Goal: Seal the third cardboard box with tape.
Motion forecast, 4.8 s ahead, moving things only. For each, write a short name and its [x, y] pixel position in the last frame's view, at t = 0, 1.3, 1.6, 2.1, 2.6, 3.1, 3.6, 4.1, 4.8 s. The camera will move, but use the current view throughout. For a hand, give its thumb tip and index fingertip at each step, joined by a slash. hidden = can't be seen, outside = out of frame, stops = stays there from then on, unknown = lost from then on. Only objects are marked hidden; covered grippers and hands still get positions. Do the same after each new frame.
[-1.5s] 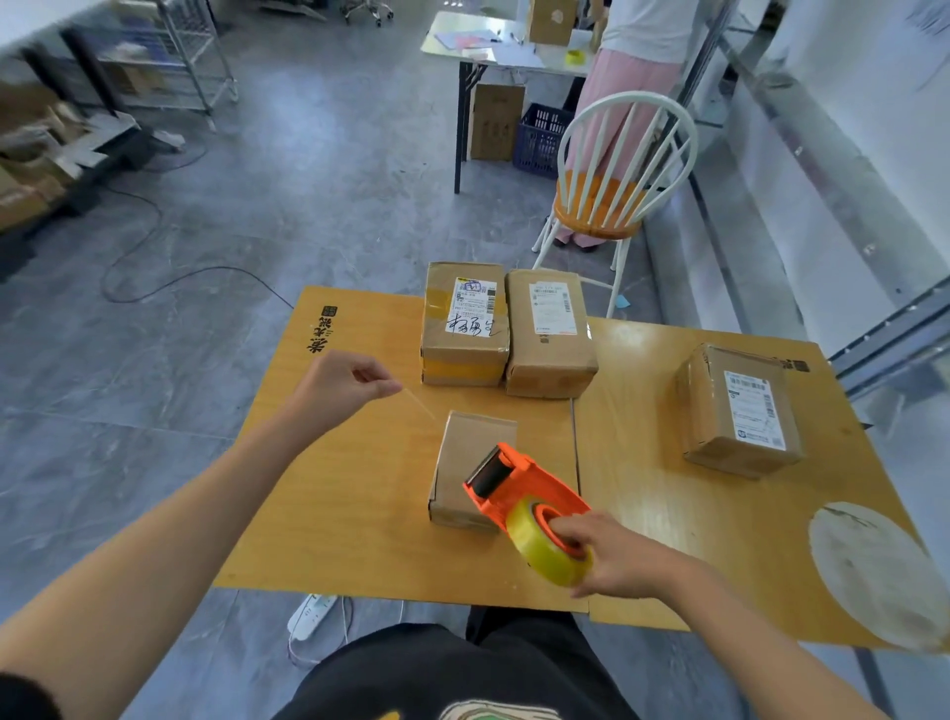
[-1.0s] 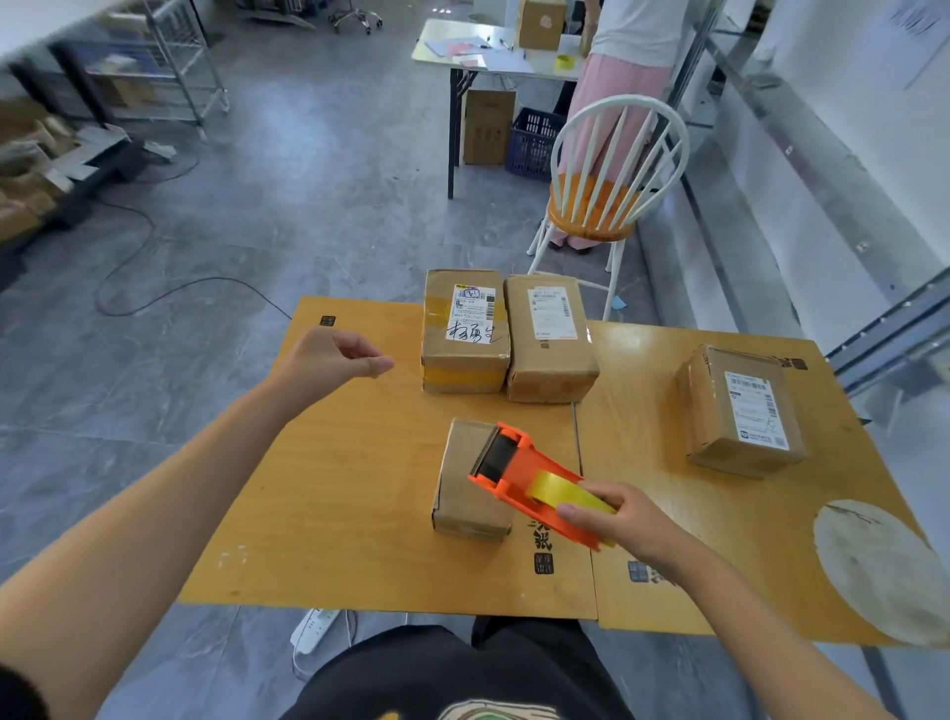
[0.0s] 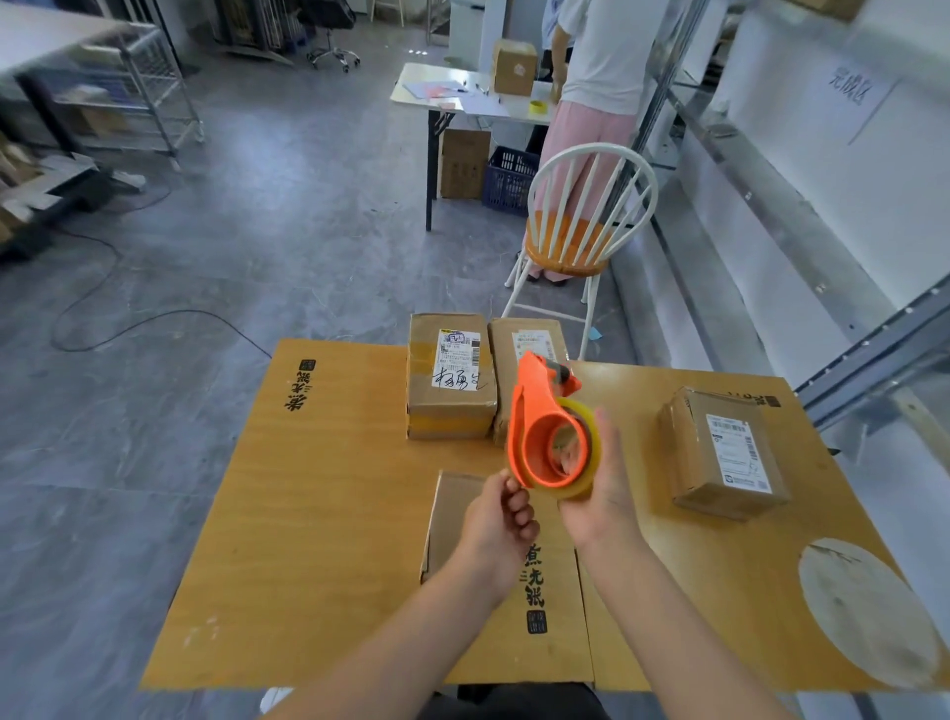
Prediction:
orange tape dispenser with tape roll: [551, 428] [652, 487] [651, 532] [641, 546] [639, 555] stops
strip of clear tape: hidden hidden hidden hidden [523, 541] [512, 517] [498, 483] [495, 478] [433, 523]
left hand: [512, 476]/[511, 493] [530, 521]/[532, 528] [544, 541]/[548, 547] [554, 553]/[556, 560] [548, 569]/[554, 573] [497, 547]/[492, 521] [437, 505]/[445, 497] [490, 551]/[488, 542] [432, 577]/[405, 583]
right hand: [591, 407]/[563, 413] [623, 482]/[643, 529] [605, 549]/[632, 580] [603, 559]/[623, 585] [529, 507]/[506, 536] [544, 479]/[536, 475] [515, 503]/[513, 505] [500, 473]/[503, 465] [443, 486]/[446, 488]

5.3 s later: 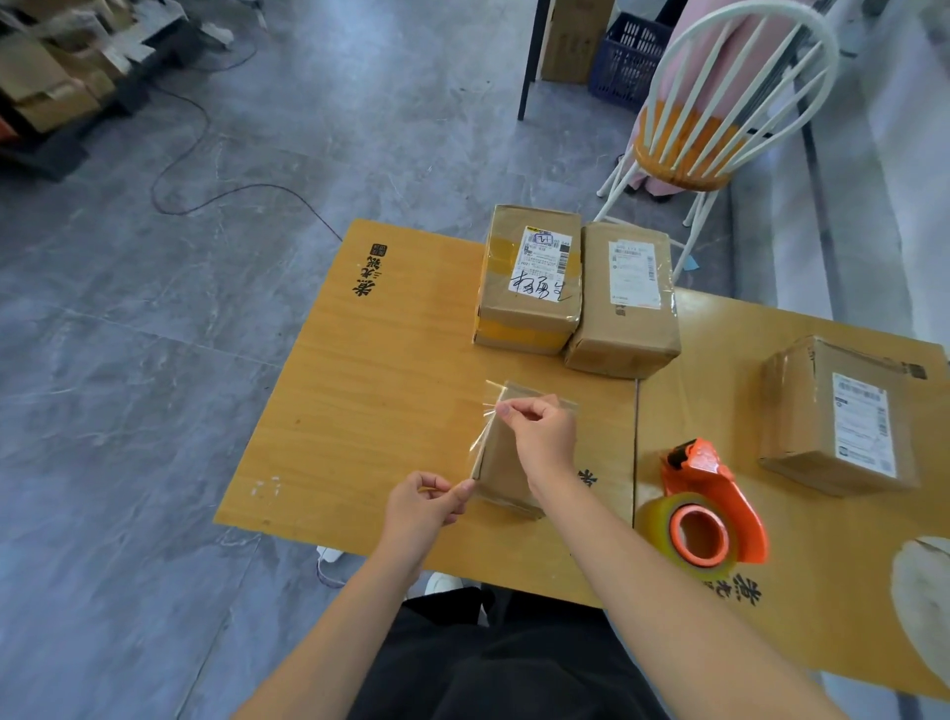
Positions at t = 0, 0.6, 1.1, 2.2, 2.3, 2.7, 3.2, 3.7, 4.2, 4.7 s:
small cardboard box: [508, 457] [508, 457] [508, 457] [539, 482] [542, 481] [528, 485] [526, 486] [551, 483] [547, 488] [559, 493]
left hand: [474, 483]/[448, 489] [475, 484]/[453, 495] [471, 485]/[452, 496] [459, 433]/[458, 432] [474, 419]/[476, 416] [511, 444]/[513, 446] [507, 436]/[511, 440] [502, 434]/[498, 452] [471, 445]/[464, 482] [540, 447]/[510, 444]
right hand: [494, 401]/[495, 397] [500, 406]/[502, 419] [509, 390]/[510, 384] [581, 440]/[584, 439] [577, 435]/[579, 429] [529, 442]/[523, 442] [536, 430]/[534, 444] [629, 453]/[616, 477] [583, 457]/[587, 435] [574, 447]/[584, 433]

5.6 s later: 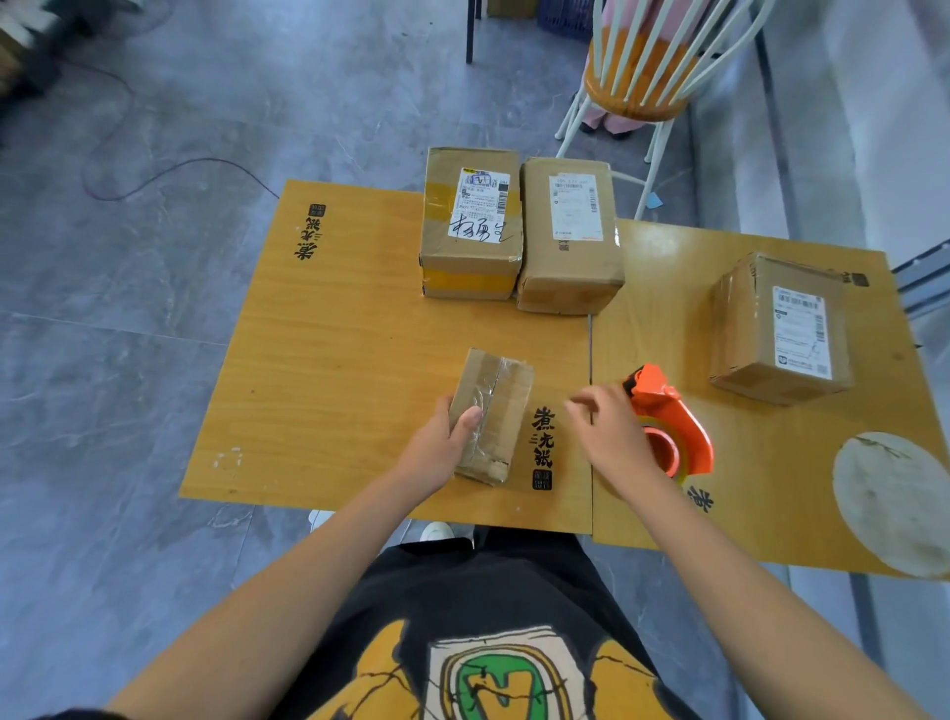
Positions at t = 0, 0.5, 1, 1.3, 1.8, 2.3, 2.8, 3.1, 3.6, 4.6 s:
orange tape dispenser with tape roll: [665, 429] [658, 425] [632, 362] [562, 359] [516, 377] [528, 433] [546, 423] [567, 396] [581, 310] [652, 338]
small cardboard box: [490, 416] [500, 414] [470, 409] stops
strip of clear tape: hidden hidden hidden hidden hidden [450, 367] [419, 316] [423, 315] [475, 281] hidden
left hand: [479, 407]/[465, 391] [475, 402]/[474, 357] [528, 347]/[505, 301] [518, 341]/[498, 310] [477, 342]/[469, 351] [437, 331]/[422, 341] [376, 273]/[370, 280] [374, 277]/[379, 291] [454, 312]/[464, 331] [507, 363]/[522, 352]
right hand: [564, 405]/[569, 401] [605, 455]/[632, 468] [621, 400]/[642, 414] [564, 409]/[579, 415] [524, 374]/[537, 405] [540, 410]/[538, 446] [596, 490]/[555, 436] [610, 385]/[586, 410] [660, 303]/[624, 330] [622, 340]/[638, 388]

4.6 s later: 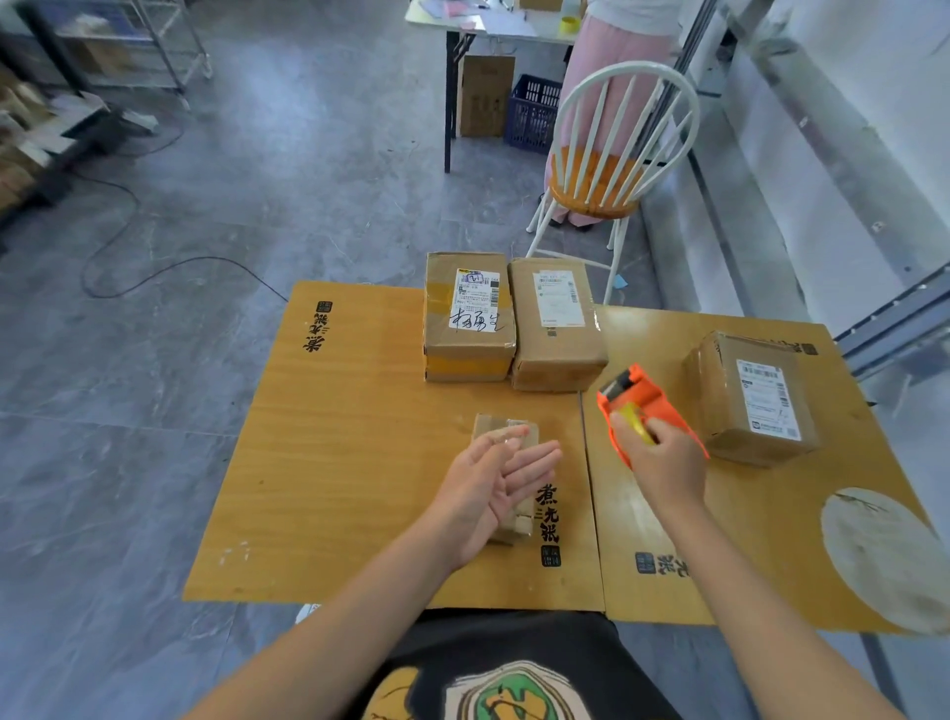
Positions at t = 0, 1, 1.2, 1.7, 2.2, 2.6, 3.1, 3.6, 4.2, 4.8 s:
orange tape dispenser with tape roll: [644, 416] [612, 471] [633, 490] stops
small cardboard box: [505, 475] [505, 475] [505, 475] [505, 475] [505, 475] [505, 475] [505, 475] [505, 475] [568, 469] [566, 477]
strip of clear tape: hidden hidden hidden [555, 436] [533, 446] [545, 438] [535, 487] [529, 513] [521, 524] [508, 527]
left hand: [518, 443]/[530, 432] [539, 473]/[551, 466] [559, 495]/[570, 497] [527, 471]/[543, 476] [458, 433]/[522, 441] [511, 465]/[504, 446] [511, 490]/[485, 457] [506, 501]/[493, 491] [496, 506]/[491, 489] [489, 501]/[464, 482]
right hand: [615, 416]/[635, 459] [596, 463]/[604, 495] [553, 424]/[527, 496] [570, 413]/[567, 412] [550, 444]/[541, 435] [583, 428]/[580, 417] [575, 469]/[576, 463] [558, 519]/[567, 514] [552, 529]/[550, 530] [519, 560]/[542, 575]

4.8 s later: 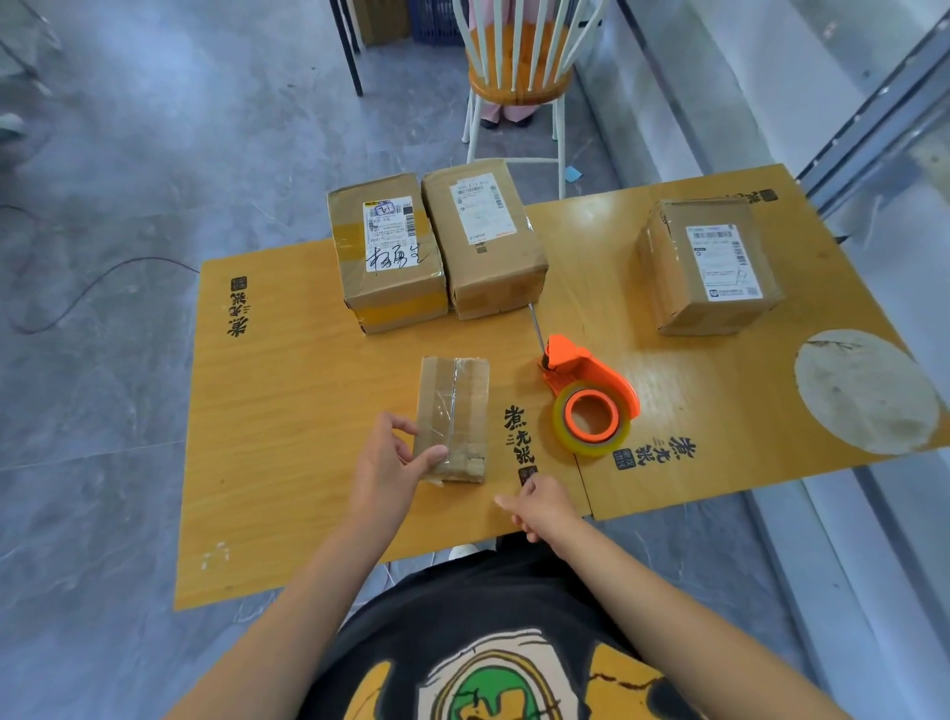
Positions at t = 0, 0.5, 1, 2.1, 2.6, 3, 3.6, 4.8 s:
small cardboard box: [451, 419] [455, 416] [453, 417] [447, 410] [442, 420] [453, 415] [455, 412] [590, 239]
left hand: [443, 444]/[414, 432] [445, 431]/[439, 429] [438, 430]/[436, 434] [410, 435]/[418, 422] [425, 434]/[423, 432] [429, 443]/[414, 432] [439, 429]/[447, 420] [569, 266]/[552, 258]
right hand: [495, 490]/[519, 499] [452, 446]/[485, 480] [475, 440]/[468, 474] [471, 433]/[506, 401] [484, 421]/[481, 432] [491, 423]/[508, 419] [468, 421]/[479, 402] [616, 255]/[607, 246]

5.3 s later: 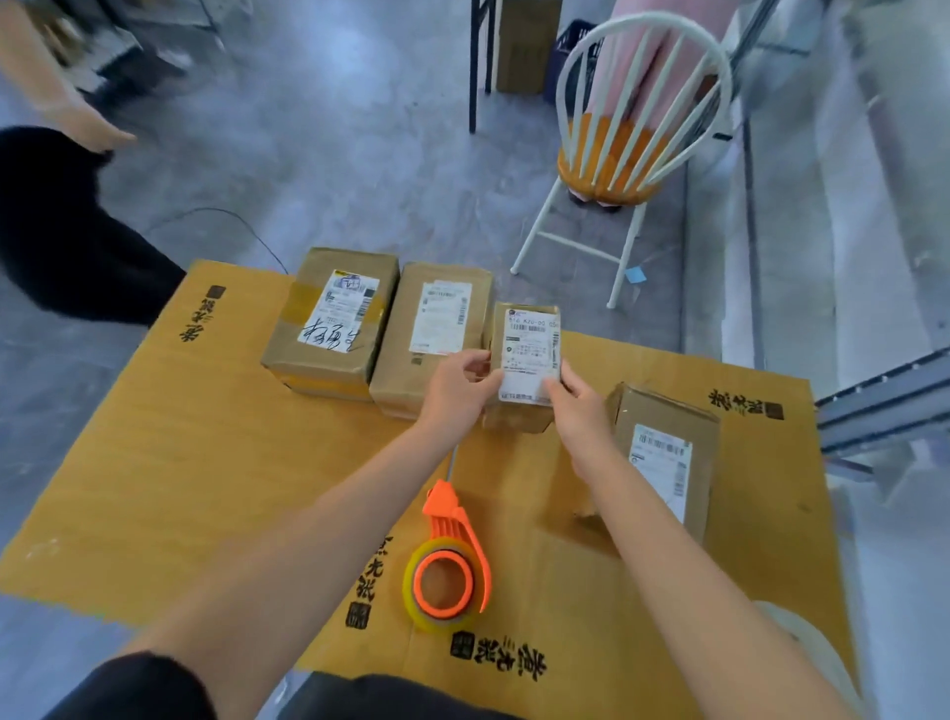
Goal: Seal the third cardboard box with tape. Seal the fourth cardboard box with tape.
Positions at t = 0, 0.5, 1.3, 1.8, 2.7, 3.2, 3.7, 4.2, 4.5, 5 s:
orange tape dispenser with tape roll: [447, 560] [447, 560] [447, 560] [447, 560] [447, 560] [447, 560] [447, 560] [456, 549] [430, 539] [228, 552]
medium cardboard box with white label: [658, 468] [658, 468] [649, 472] [647, 489] [366, 506] [269, 539] [257, 541] [242, 544] [224, 559] [224, 559]
left hand: [504, 372]/[493, 358] [491, 365]/[481, 372] [627, 466]/[598, 444] [627, 482]/[599, 461] [318, 522]/[312, 481] [239, 558]/[243, 508] [233, 556]/[240, 506] [239, 551]/[243, 505] [212, 524]/[217, 492] [212, 499]/[227, 452]
right hand: [549, 379]/[554, 353] [537, 388]/[533, 363] [693, 476]/[701, 468] [693, 501]/[691, 492] [410, 514]/[447, 462] [304, 539]/[350, 497] [304, 544]/[338, 514] [393, 593]/[428, 584] [371, 572]/[395, 598] [166, 630]/[225, 617]

